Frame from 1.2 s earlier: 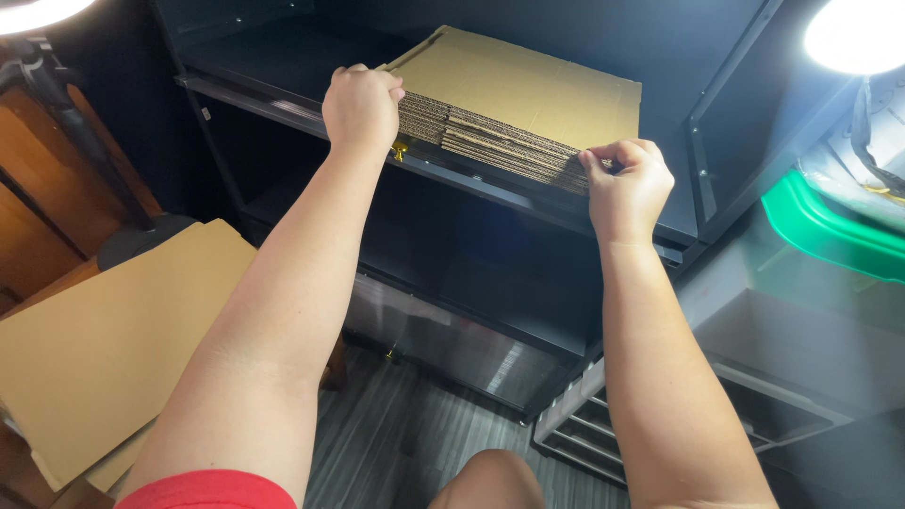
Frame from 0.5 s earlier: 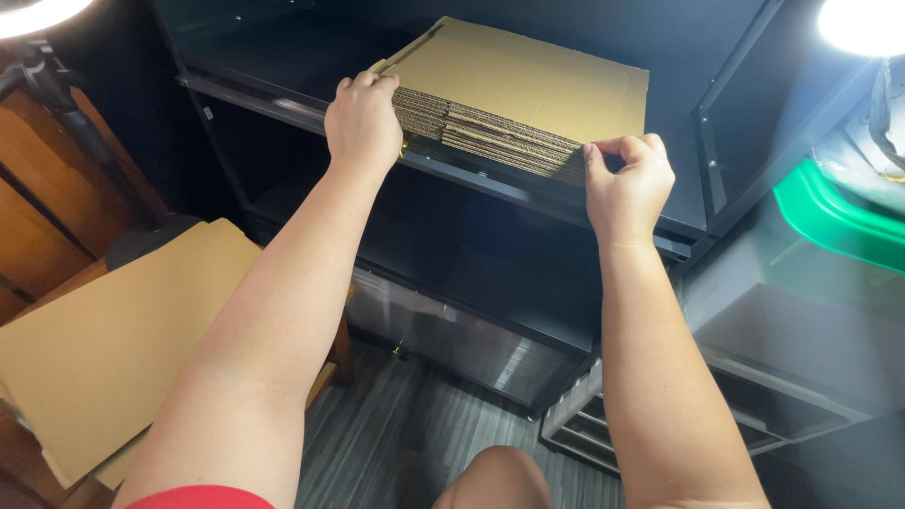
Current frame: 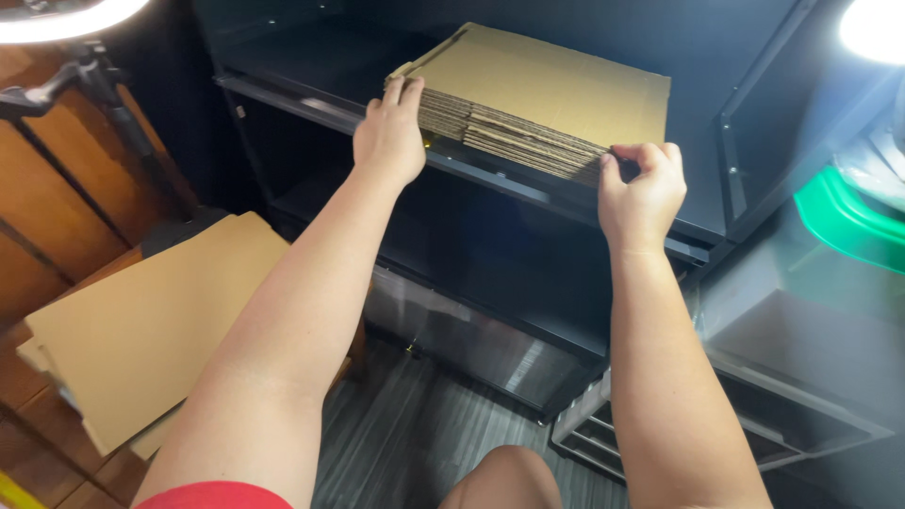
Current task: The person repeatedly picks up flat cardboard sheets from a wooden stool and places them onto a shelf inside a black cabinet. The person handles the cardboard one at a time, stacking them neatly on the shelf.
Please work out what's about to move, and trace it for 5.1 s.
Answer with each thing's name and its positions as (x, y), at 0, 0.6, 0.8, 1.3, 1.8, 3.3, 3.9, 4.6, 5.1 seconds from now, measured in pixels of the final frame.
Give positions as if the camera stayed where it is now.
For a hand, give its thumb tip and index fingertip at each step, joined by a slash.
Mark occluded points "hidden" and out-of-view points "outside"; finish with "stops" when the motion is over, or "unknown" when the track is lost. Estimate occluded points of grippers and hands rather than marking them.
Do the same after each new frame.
flat brown cardboard sheet: (158, 328) (158, 328) (158, 328) (158, 328) (152, 326) (150, 327) (152, 339) (169, 351) (165, 349)
left hand: (400, 141)/(419, 79) (290, 339)/(266, 303) (185, 412)/(152, 395) (117, 454)/(74, 442) (127, 444)/(74, 437) (109, 445)/(83, 438) (66, 462)/(52, 456) (132, 460)/(43, 463) (98, 457)/(6, 461)
right hand: (608, 156)/(613, 152) (486, 201)/(482, 200) (405, 246)/(403, 242) (337, 314)/(337, 290) (318, 311)/(325, 285) (323, 295)/(334, 281) (322, 312)/(331, 297) (324, 348)/(338, 311) (331, 335)/(344, 303)

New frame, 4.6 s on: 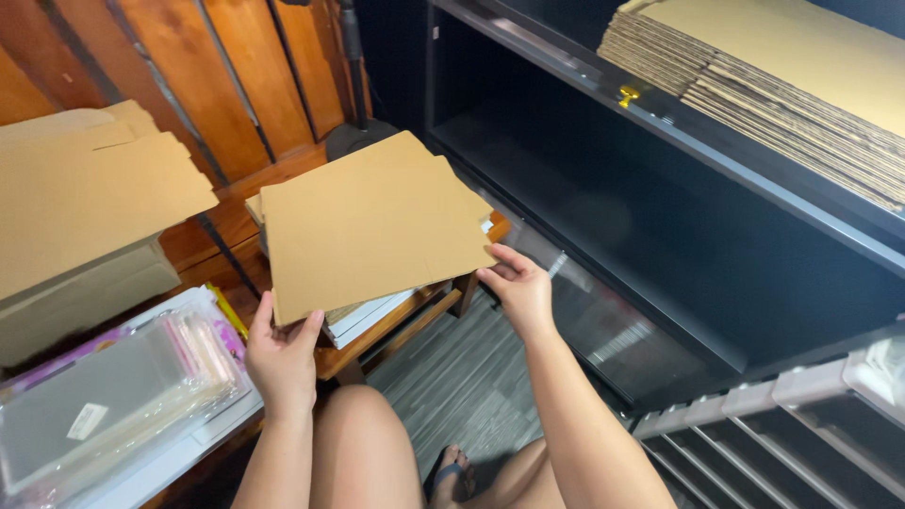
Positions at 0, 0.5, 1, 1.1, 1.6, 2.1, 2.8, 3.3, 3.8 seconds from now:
flat brown cardboard sheet: (375, 233) (385, 229) (518, 97) (584, 60) outside (858, 12) (871, 20) (858, 27) (865, 27)
left hand: (322, 313)/(265, 294) (311, 301)/(254, 282) (402, 196)/(328, 153) (449, 163)/(377, 113) (653, 22)/outside (699, 13)/outside (693, 28)/(679, 10) (673, 24)/(676, 13) (667, 35)/(669, 14)
right hand: (477, 271)/(495, 242) (496, 260)/(511, 235) (666, 183)/(706, 157) (733, 167)/(780, 143) outside outside (896, 125)/outside (894, 133)/outside (890, 135)/outside

